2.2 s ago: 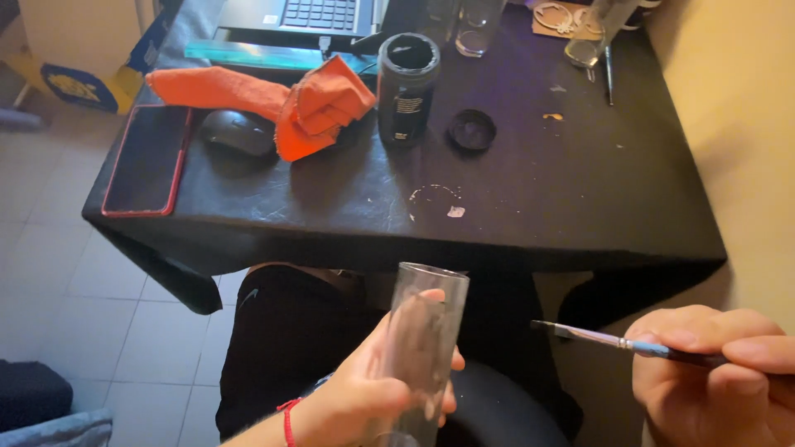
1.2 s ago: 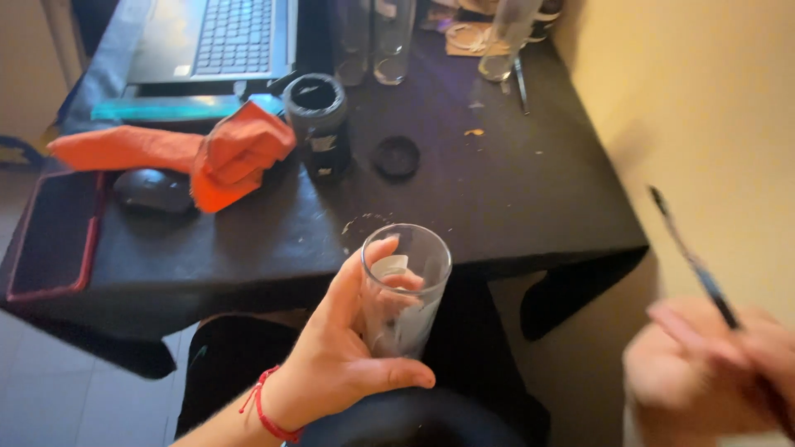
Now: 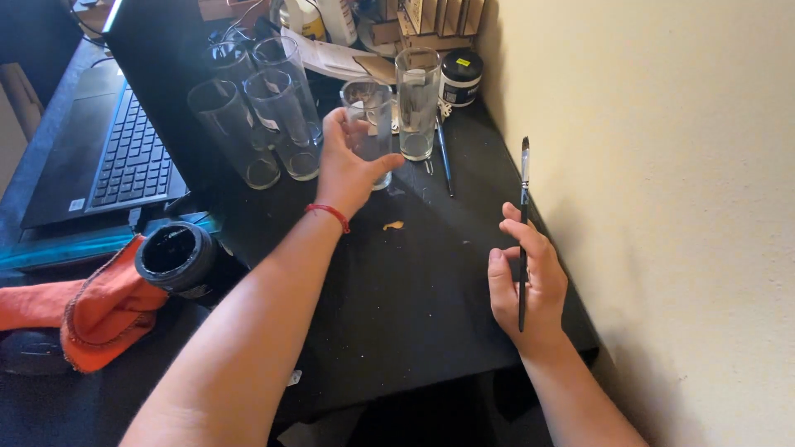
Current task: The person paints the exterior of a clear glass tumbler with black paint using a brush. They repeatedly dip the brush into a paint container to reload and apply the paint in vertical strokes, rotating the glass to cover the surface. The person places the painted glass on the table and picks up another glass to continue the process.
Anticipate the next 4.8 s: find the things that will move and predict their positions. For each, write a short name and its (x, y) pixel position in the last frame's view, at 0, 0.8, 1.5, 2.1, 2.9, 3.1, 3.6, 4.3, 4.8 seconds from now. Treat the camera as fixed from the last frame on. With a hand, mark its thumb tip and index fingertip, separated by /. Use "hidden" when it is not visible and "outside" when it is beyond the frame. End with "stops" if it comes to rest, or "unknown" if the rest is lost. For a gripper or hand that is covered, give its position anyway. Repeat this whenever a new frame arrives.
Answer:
clear glass tumbler: (369, 134) (366, 108) (348, 108) stops
clear glass tumbler: (286, 125) (286, 125) (298, 107) outside outside outside outside outside outside
black-handled paintbrush: (523, 228) (515, 238) (508, 240) outside (107, 269) (78, 200) (106, 196) (115, 197) (133, 200)
left hand: (402, 156)/(354, 112) (376, 158)/(357, 106) (313, 125)/(309, 127) outside outside outside outside outside outside
right hand: (499, 253)/(505, 228) (498, 253)/(496, 232) (494, 260)/(490, 242) outside/(368, 425) (59, 284)/(86, 268) (59, 223)/(81, 222) (102, 230)/(121, 235) (108, 226)/(124, 232) (136, 244)/(153, 251)

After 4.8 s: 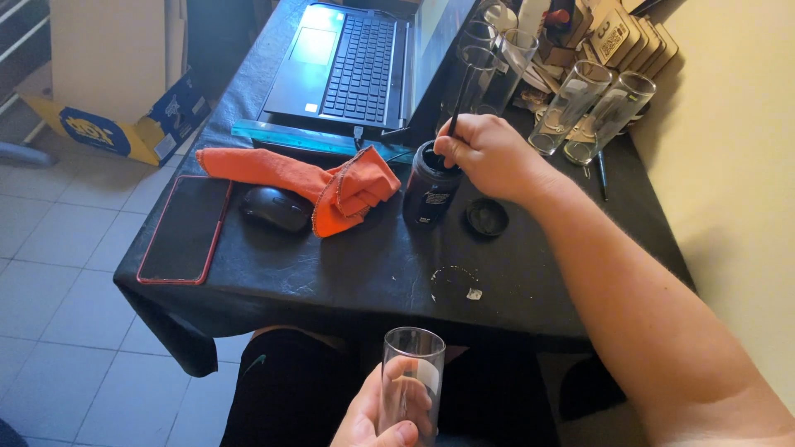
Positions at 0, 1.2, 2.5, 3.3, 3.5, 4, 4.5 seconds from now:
clear glass tumbler: (411, 391) (408, 387) outside outside outside outside outside
black-handled paintbrush: (457, 109) (531, 83) outside outside outside outside outside
left hand: (416, 414)/(426, 362) (412, 412)/(427, 362) outside/(455, 395) outside/(469, 433) outside/(473, 422) outside/(468, 393) outside/(452, 379)
right hand: (440, 142)/(440, 153) (521, 73)/(507, 89) outside outside outside outside outside

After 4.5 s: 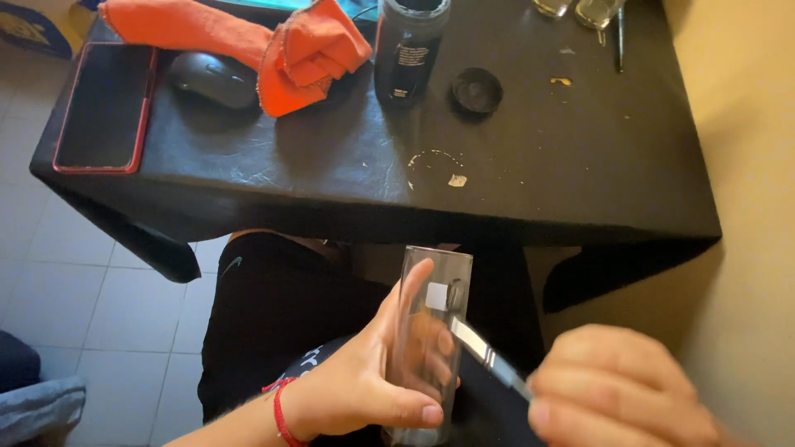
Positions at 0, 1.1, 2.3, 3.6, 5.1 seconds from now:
clear glass tumbler: (427, 344) (438, 333) (427, 327) (389, 313) (400, 339)
black-handled paintbrush: (512, 379) (521, 371) outside outside (489, 355)
left hand: (434, 415)/(428, 265) (467, 411)/(427, 255) (440, 375)/(407, 256) (382, 378)/(380, 257) (400, 397)/(416, 264)
right hand: (556, 438)/(542, 407) (554, 443)/(549, 401) outside outside (541, 423)/(542, 394)

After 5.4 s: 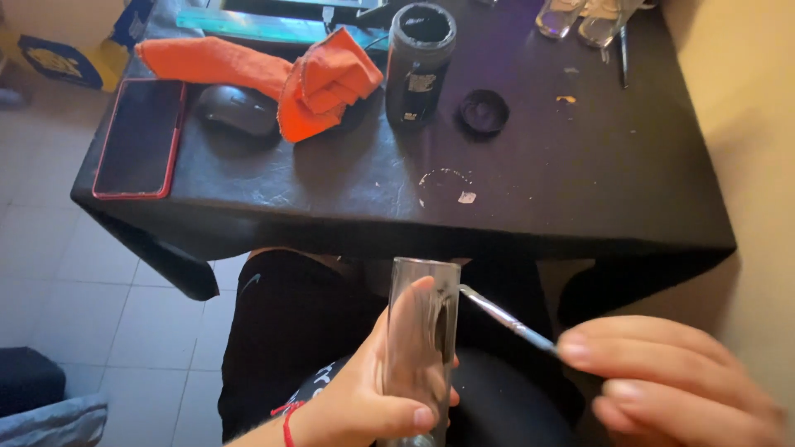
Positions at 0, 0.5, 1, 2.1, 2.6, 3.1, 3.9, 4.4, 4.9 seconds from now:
clear glass tumbler: (419, 355) (422, 352) (429, 340) (434, 341) (429, 337) (431, 338) (410, 354) stops
black-handled paintbrush: (544, 343) (517, 408) (546, 366) (505, 382) (513, 421) (514, 404) (550, 374) (533, 434) (512, 394)
left hand: (431, 417)/(427, 282) (443, 408)/(424, 280) (455, 410)/(418, 277) (458, 409)/(419, 274) (458, 400)/(407, 274) (456, 403)/(406, 275) (391, 428)/(449, 367) (390, 426)/(449, 351) (382, 433)/(448, 382)
right hand: (606, 432)/(611, 399) outside outside/(588, 419) (571, 437)/(534, 407) outside/(525, 446) outside/(510, 413) outside/(625, 434) outside/(584, 440) outside/(546, 412)

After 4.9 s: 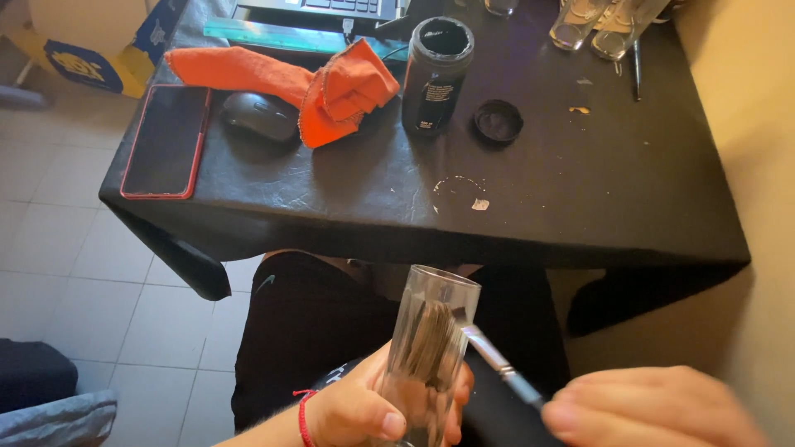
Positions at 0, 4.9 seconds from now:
clear glass tumbler: (427, 358) (393, 195)
black-handled paintbrush: (527, 391) (550, 73)
left hand: (398, 426)/(461, 381) (406, 207)/(431, 231)
right hand: outside/(560, 409) (636, 50)/(637, 41)

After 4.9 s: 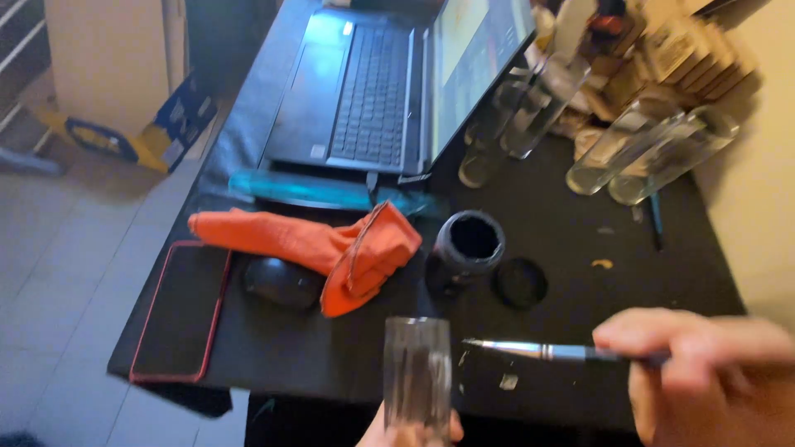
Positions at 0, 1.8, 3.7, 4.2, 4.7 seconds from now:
clear glass tumbler: (417, 382) (433, 418) (666, 362) (685, 208) (695, 203)
black-handled paintbrush: (596, 354) hidden outside outside outside
left hand: (433, 409)/(457, 424) outside/(458, 395) (680, 435)/(674, 362) (694, 251)/(684, 197) (691, 243)/(667, 197)

